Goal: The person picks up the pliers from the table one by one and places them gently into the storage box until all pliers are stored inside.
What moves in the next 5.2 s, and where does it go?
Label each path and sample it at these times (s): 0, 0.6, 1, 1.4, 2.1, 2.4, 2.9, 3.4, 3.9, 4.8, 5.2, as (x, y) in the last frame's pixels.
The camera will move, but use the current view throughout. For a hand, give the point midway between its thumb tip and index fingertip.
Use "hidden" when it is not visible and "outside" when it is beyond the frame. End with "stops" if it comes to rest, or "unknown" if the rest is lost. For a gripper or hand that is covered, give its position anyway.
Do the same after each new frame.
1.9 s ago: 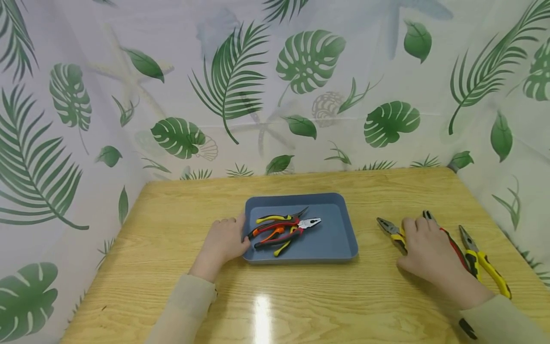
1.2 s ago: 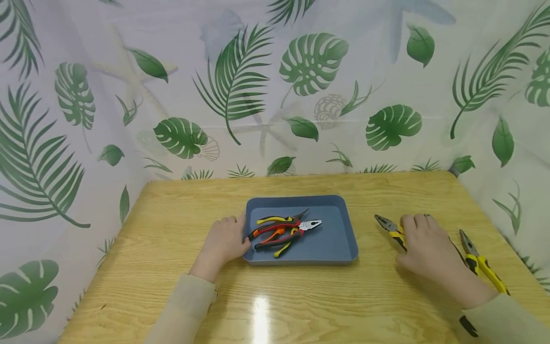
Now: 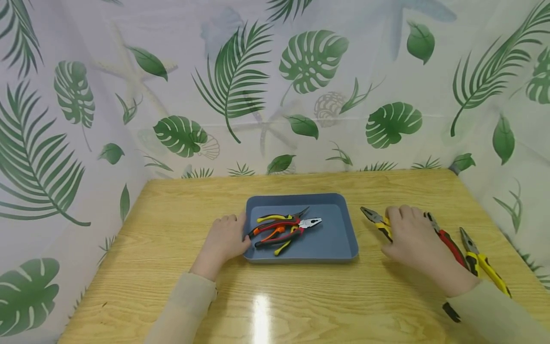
yellow and black pliers: (383, 226) (377, 221) (371, 219) (365, 219) (354, 217) (350, 218) (345, 218) (340, 219) (334, 218) (326, 218) (324, 218)
right hand: (386, 226) (380, 222) (376, 221) (370, 221) (359, 219) (358, 220) (353, 221) (348, 221) (343, 220) (336, 220) (334, 220)

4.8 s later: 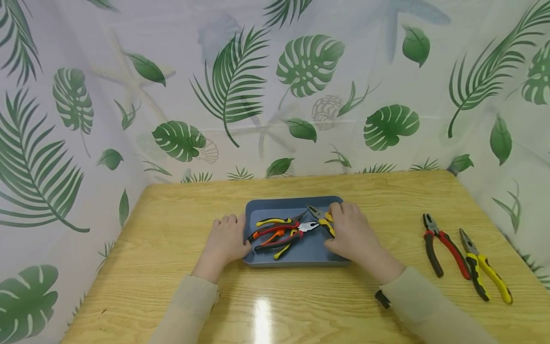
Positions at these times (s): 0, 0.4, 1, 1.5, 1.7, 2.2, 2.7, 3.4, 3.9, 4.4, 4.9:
yellow and black pliers: (326, 221) (323, 221) (319, 221) (317, 221) (316, 220) (315, 220) (314, 219) (313, 218) (312, 218) (317, 219) (322, 224)
right hand: (335, 222) (333, 223) (329, 222) (326, 221) (326, 221) (324, 222) (324, 221) (322, 218) (320, 214) (324, 207) (334, 203)

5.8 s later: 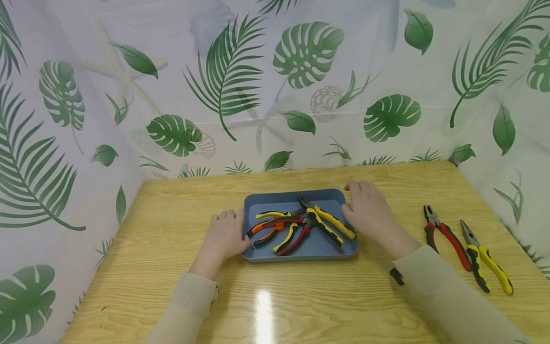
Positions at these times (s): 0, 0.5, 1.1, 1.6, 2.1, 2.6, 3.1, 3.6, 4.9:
right hand: (349, 194) (359, 195) (370, 196) (377, 196) (386, 200) (392, 203) (397, 206) (402, 208) (422, 216)

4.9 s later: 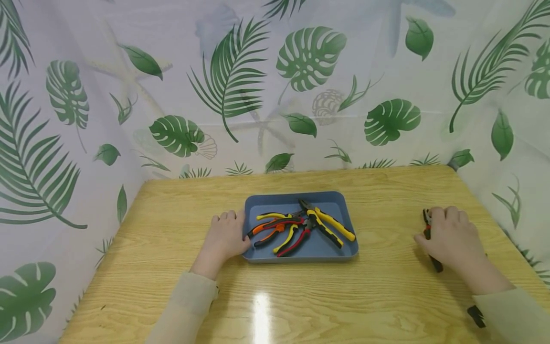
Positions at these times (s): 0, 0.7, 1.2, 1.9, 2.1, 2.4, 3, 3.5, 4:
right hand: (422, 219) (430, 225) (431, 229) (431, 231) (430, 232) (429, 232) (427, 230) (425, 233) (426, 228)

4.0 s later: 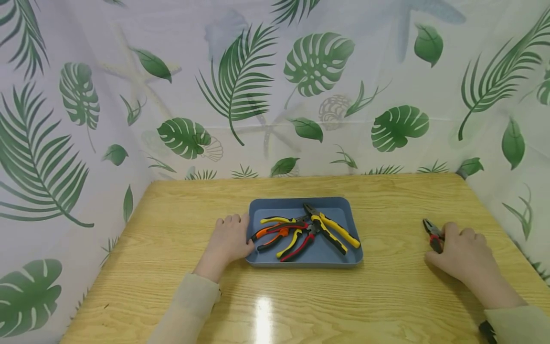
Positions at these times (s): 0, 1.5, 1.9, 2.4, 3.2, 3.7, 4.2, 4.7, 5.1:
red and black pliers: (437, 240) (423, 224) (413, 221) (401, 219) (388, 216) (381, 216) (376, 217) (369, 217) (363, 217)
right hand: (433, 237) (419, 225) (410, 223) (399, 221) (387, 220) (381, 219) (376, 220) (370, 220) (365, 221)

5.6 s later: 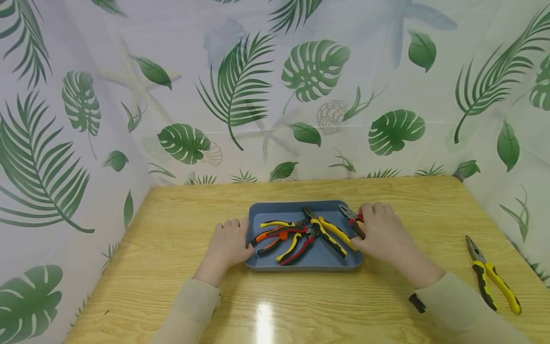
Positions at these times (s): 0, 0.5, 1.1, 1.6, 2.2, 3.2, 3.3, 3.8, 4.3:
red and black pliers: (357, 221) (351, 223) (343, 225) (336, 226) (330, 227) (317, 226) (316, 226) (312, 226) (309, 226)
right hand: (358, 224) (353, 226) (347, 226) (342, 227) (336, 227) (325, 225) (324, 225) (321, 225) (317, 225)

